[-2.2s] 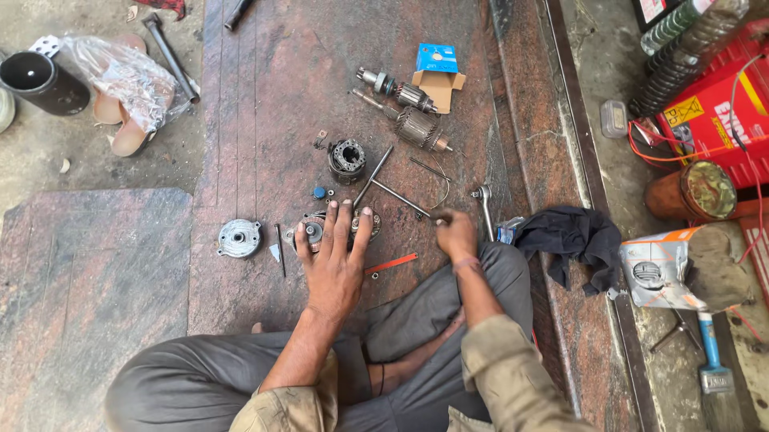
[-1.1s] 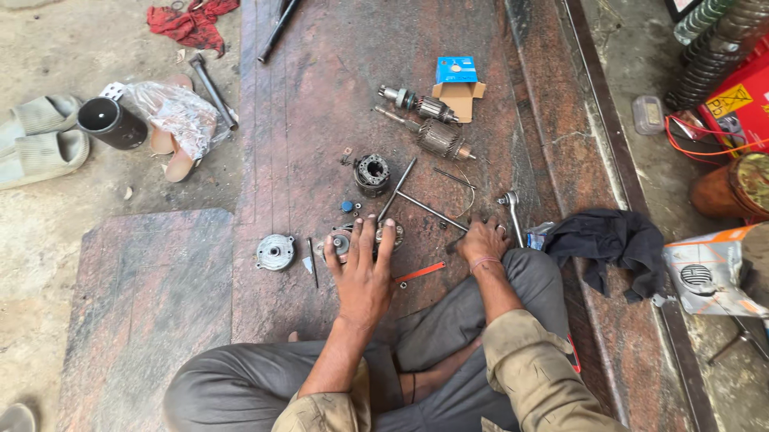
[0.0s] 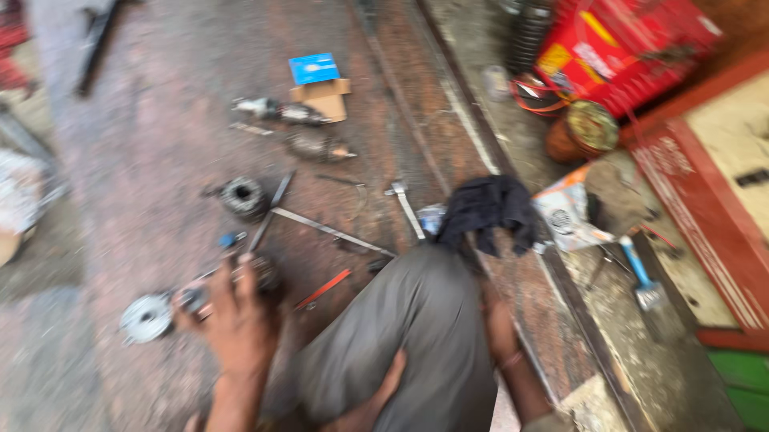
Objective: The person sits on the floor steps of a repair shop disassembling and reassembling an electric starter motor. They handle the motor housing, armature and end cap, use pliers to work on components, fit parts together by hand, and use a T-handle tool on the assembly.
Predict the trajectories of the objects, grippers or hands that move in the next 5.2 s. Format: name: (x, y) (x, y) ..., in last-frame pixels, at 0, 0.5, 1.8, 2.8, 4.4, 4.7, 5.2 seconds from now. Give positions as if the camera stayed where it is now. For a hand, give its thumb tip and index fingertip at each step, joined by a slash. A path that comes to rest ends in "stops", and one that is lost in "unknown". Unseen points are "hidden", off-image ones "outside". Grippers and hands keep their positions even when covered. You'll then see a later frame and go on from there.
starter motor drive housing with solenoid: (222, 292) (231, 287) (246, 300) (232, 280) (244, 233) (244, 228) (225, 243)
left hand: (272, 295)/(246, 260) (278, 291)/(246, 262) (277, 304)/(256, 271) (263, 285)/(245, 253) (267, 233)/(225, 216) (262, 231)/(219, 216) unknown
right hand: (487, 283)/(471, 282) (453, 320)/(465, 294) (324, 270)/(319, 269) (283, 276)/(278, 278) (280, 255)/(272, 258) (282, 247)/(278, 253) (268, 253)/(265, 258)

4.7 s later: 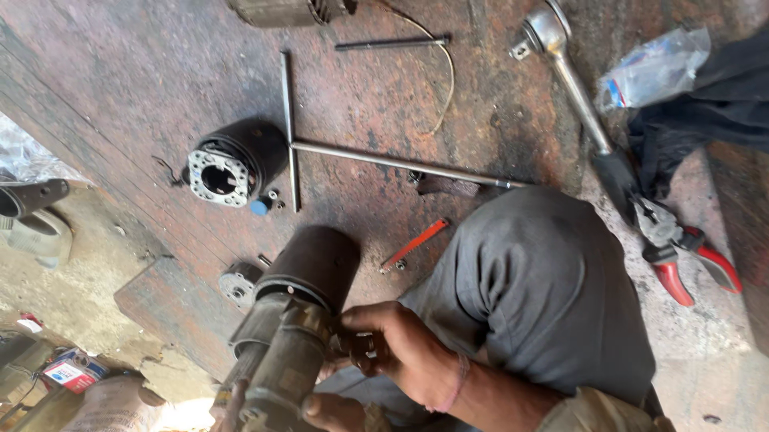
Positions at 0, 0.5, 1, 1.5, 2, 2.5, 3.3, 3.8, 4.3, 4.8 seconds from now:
starter motor drive housing with solenoid: (279, 360) (275, 321) (284, 352) (264, 410) (266, 409) outside outside (270, 412) (275, 386) (301, 354)
right hand: (349, 322)/(346, 336) (336, 307)/(335, 318) (345, 318)/(325, 318) (335, 421)/(319, 377) outside/(336, 387) outside/(331, 408) outside/(340, 428) (335, 407)/(329, 376) (340, 384)/(343, 340) (367, 357)/(376, 312)

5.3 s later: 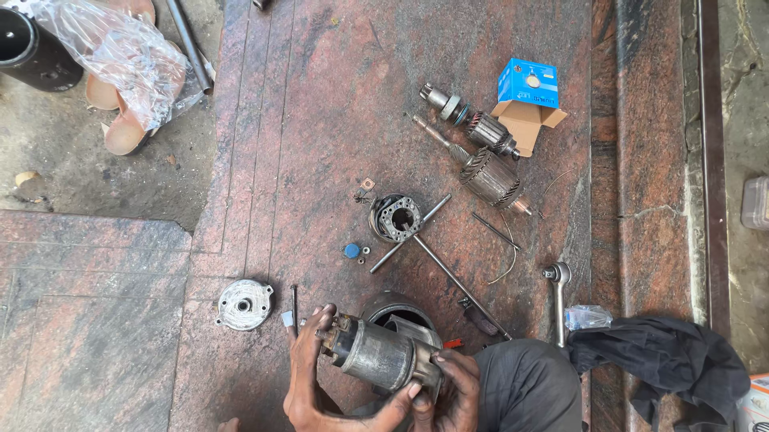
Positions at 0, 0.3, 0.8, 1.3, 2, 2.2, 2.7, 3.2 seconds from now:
starter motor drive housing with solenoid: (387, 356) (384, 358) (386, 356) (375, 367) (382, 374) stops
small metal nut: (367, 250) (367, 250) (381, 259) (397, 270) (427, 364) (426, 362) (426, 362) (429, 353)
left hand: (405, 380)/(320, 318) (406, 390)/(318, 320) (380, 372)/(328, 303) (400, 392)/(308, 327) (405, 402)/(316, 339) (407, 403)/(318, 340) (405, 404)/(312, 340) (403, 399)/(311, 338)
right hand: (421, 391)/(445, 361) (481, 362)/(452, 342) (369, 260)/(357, 242) (400, 278)/(404, 265) (434, 373)/(429, 362) (437, 372)/(428, 357) (435, 371)/(431, 360) (436, 362)/(430, 355)

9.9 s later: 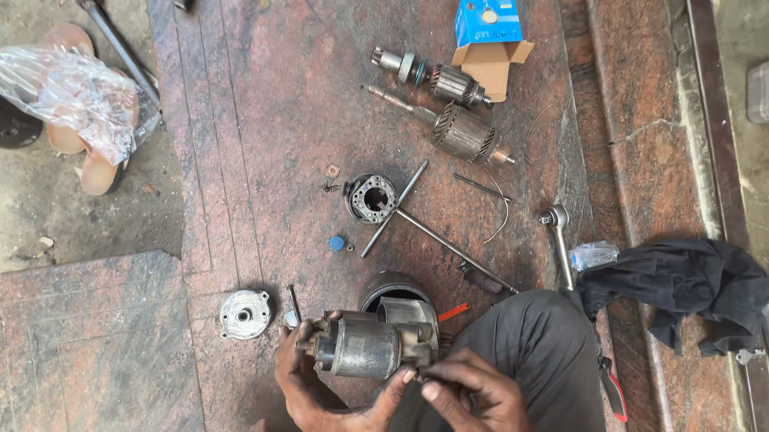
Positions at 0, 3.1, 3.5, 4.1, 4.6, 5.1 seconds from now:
starter motor drive housing with solenoid: (375, 343) hidden hidden (370, 372) stops

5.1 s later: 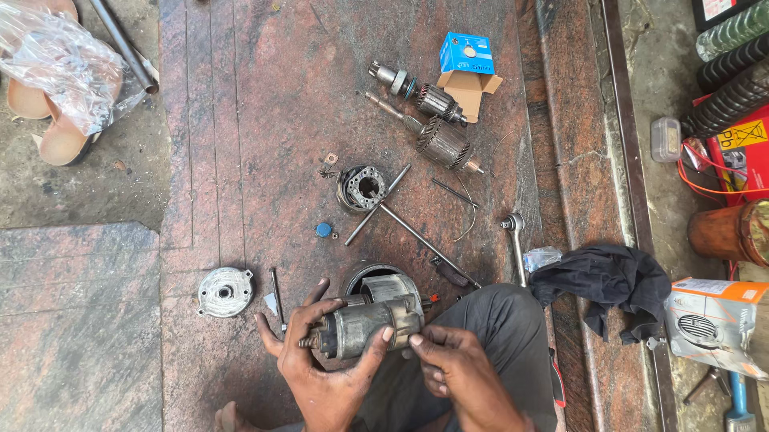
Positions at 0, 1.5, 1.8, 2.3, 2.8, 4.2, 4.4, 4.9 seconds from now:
starter motor drive housing with solenoid: (369, 324) (364, 327) (363, 327) (362, 327) (365, 329) (359, 331) (360, 331) (361, 341)
left hand: (389, 335)/(341, 307) (381, 337)/(329, 305) (384, 338)/(330, 305) (381, 337)/(329, 305) (379, 336)/(328, 308) (375, 342)/(323, 313) (378, 341)/(323, 314) (364, 345)/(317, 311)
right hand: (416, 343)/(411, 352) (403, 307)/(402, 302) (399, 294)/(398, 306) (403, 309)/(406, 301) (418, 313)/(414, 309) (398, 353)/(400, 361) (406, 351)/(410, 363) (407, 374)/(432, 326)

